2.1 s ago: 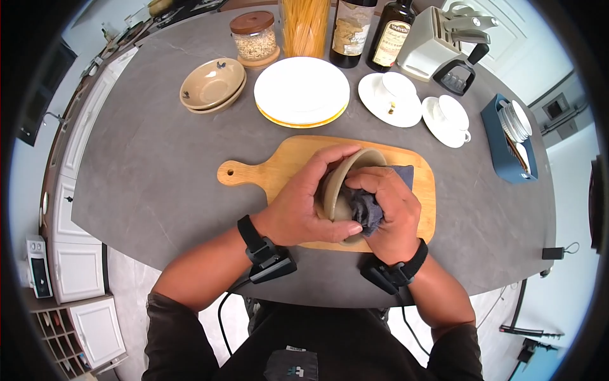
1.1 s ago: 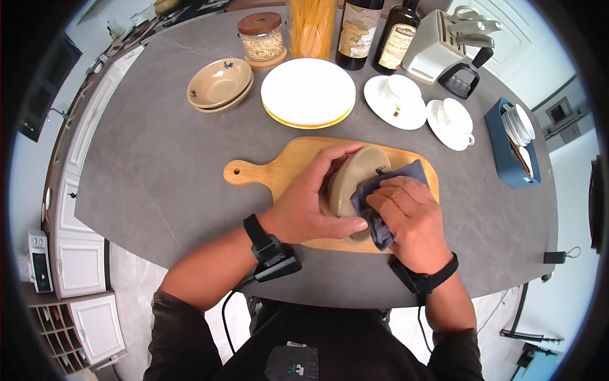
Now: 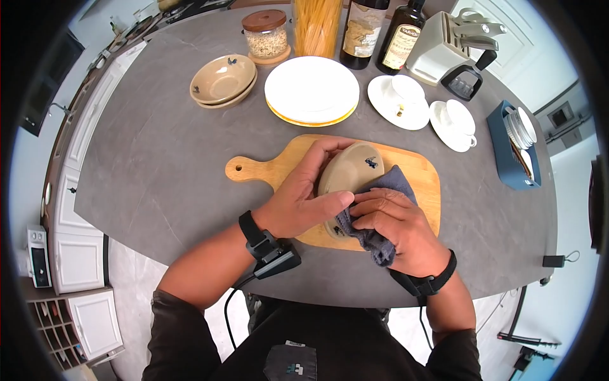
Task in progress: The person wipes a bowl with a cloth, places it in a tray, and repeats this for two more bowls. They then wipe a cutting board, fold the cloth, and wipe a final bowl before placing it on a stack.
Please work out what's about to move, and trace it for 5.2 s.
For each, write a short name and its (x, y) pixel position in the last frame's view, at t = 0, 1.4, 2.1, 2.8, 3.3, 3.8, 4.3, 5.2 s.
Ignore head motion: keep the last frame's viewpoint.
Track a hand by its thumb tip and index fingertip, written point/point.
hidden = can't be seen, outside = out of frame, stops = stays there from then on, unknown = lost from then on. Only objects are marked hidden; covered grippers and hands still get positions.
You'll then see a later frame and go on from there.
dark gray cloth: (377, 211) (384, 208) (379, 217) (374, 222) (369, 231) (382, 206) (374, 227) (375, 229)
right hand: (372, 245)/(362, 225) (381, 226)/(378, 210) (374, 231)/(370, 218) (370, 236)/(366, 224) (363, 249)/(356, 236) (379, 233)/(369, 216) (373, 237)/(360, 216) (369, 236)/(358, 217)

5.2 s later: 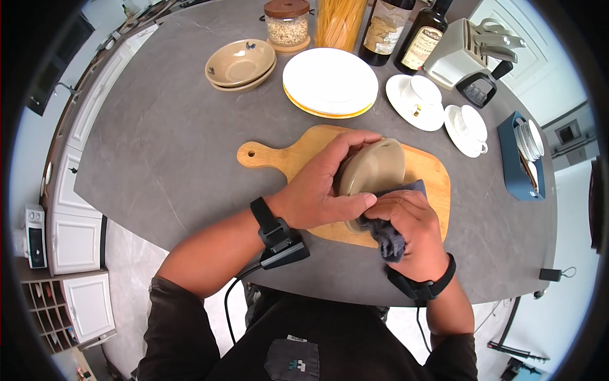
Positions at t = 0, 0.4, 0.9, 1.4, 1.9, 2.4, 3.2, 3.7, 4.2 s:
dark gray cloth: (390, 226) (389, 217) (392, 226) (396, 227) (387, 220) (395, 196) (396, 206) (392, 210) (391, 219)
right hand: (383, 233)/(375, 212) (387, 230)/(376, 209) (386, 240)/(376, 219) (383, 240)/(378, 222) (381, 239)/(371, 223) (399, 213)/(393, 195) (393, 215)/(390, 196) (388, 220)/(384, 202) (386, 231)/(380, 211)

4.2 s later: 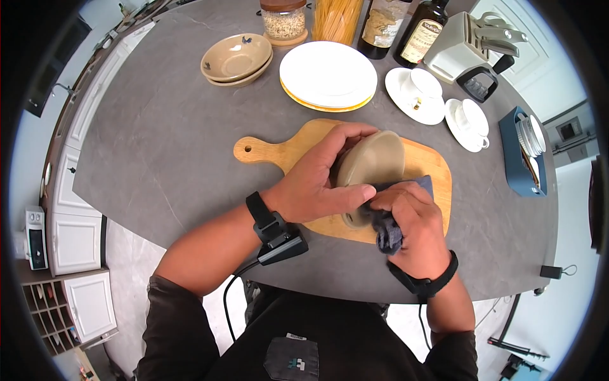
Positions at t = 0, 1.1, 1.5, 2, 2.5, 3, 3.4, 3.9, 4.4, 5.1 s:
dark gray cloth: (391, 214) (391, 203) (399, 194) (393, 204) (391, 216) (393, 215) (401, 199) (397, 211) (401, 206) (396, 208)
left hand: (370, 195)/(373, 130) (369, 179)/(363, 127) (375, 194)/(369, 125) unknown
right hand: (387, 227)/(380, 206) (390, 228)/(380, 212) (396, 208)/(393, 187) (388, 214)/(383, 194) (385, 224)/(378, 203) (384, 229)/(379, 206) (392, 220)/(389, 191) (384, 227)/(382, 201) (391, 215)/(391, 196) (391, 215)/(389, 196)

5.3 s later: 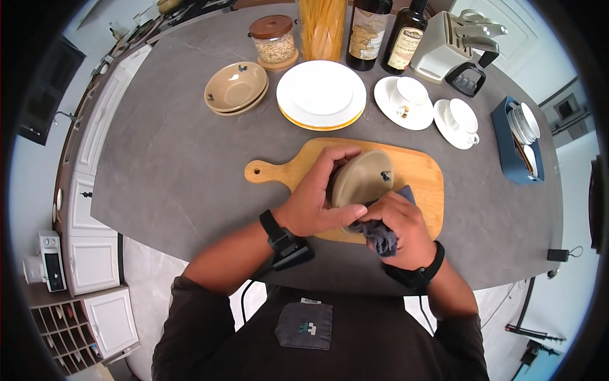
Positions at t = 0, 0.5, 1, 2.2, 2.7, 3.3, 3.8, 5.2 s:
dark gray cloth: (383, 227) (383, 215) (384, 225) (385, 213) (384, 216) (387, 205) stops
left hand: (363, 214)/(356, 151) (361, 209)/(356, 148) (362, 215)/(356, 149) (364, 215)/(356, 144) (366, 221)/(355, 149) (365, 225)/(354, 147) (367, 224)/(358, 147) (365, 235)/(356, 149)
right hand: (373, 238)/(367, 223) (379, 230)/(370, 213) (380, 234)/(370, 219) (387, 221)/(378, 205) (380, 228)/(372, 212) (387, 213)/(381, 199) stops

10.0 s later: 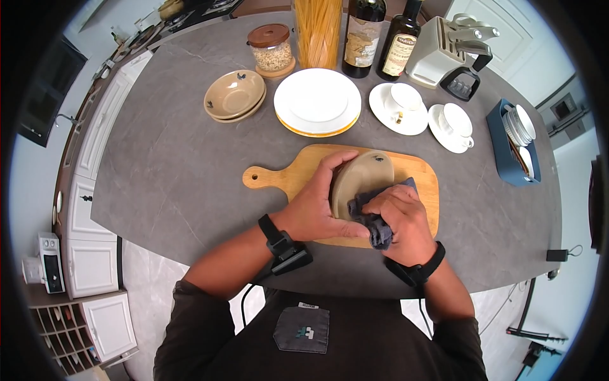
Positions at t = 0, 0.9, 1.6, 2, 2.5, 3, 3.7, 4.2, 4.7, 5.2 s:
tan ceramic bowl with blue motifs: (363, 190) (362, 190) (356, 174) (361, 172) (357, 174) (360, 177) (370, 175) (371, 176) (385, 212) (379, 192)
dark gray cloth: (377, 215) (378, 217) (419, 189) (421, 184) (421, 182) (423, 186) (424, 186) (434, 193) (425, 216) (415, 215)
left hand: (362, 243)/(353, 151) (363, 244)/(355, 147) (339, 169)/(333, 142) (351, 191)/(341, 159) (360, 219)/(362, 205) (364, 215)/(361, 207) (374, 216)/(371, 135) (380, 211)/(364, 141) (393, 240)/(391, 162) (387, 210)/(379, 154)
right hand: (374, 228)/(371, 212) (367, 232)/(371, 213) (407, 183)/(416, 173) (410, 176)/(417, 170) (411, 174)/(416, 169) (415, 176)/(419, 171) (415, 176)/(419, 171) (424, 184)/(430, 176) (407, 214)/(419, 200) (408, 229)/(409, 199)

